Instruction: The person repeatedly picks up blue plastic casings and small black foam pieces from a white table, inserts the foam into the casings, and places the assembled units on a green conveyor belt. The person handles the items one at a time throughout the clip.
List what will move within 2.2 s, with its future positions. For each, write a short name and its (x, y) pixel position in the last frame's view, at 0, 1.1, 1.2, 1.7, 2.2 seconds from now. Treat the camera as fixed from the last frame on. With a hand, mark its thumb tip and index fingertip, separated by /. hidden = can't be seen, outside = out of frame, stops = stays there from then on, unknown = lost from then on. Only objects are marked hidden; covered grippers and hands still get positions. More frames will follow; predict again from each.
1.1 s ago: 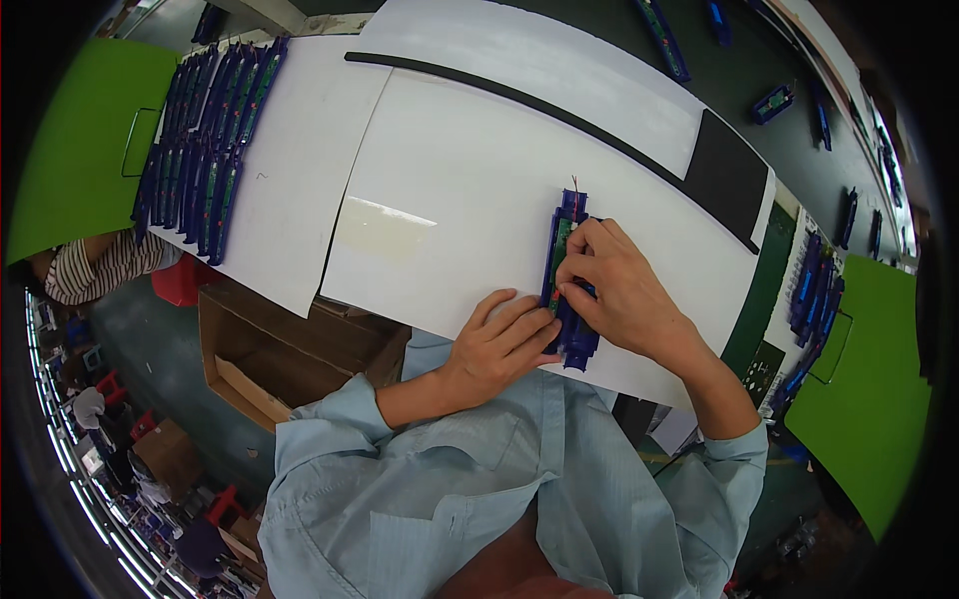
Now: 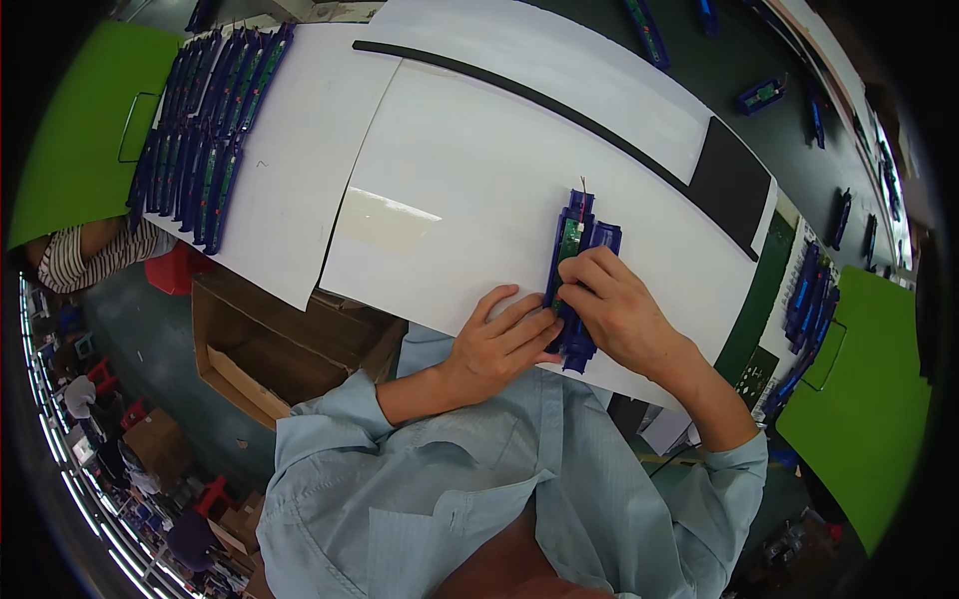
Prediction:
blue casing with green circuit board: (568, 255) outside stops
blue casing cover half: (593, 297) outside stops
blue casing with green circuit board: hidden (599, 5) outside (541, 269) (536, 278)
blue casing half with battery: hidden outside outside (581, 278) (572, 289)
left hand: (550, 358)/(556, 321) (616, 45)/(621, 26) (627, 51)/(633, 36) (540, 338)/(566, 316) (708, 233)/(736, 217)
right hand: (576, 311)/(571, 297) (657, 6)/outside (664, 12)/(665, 2) (631, 297)/(640, 273) (754, 180)/(760, 170)

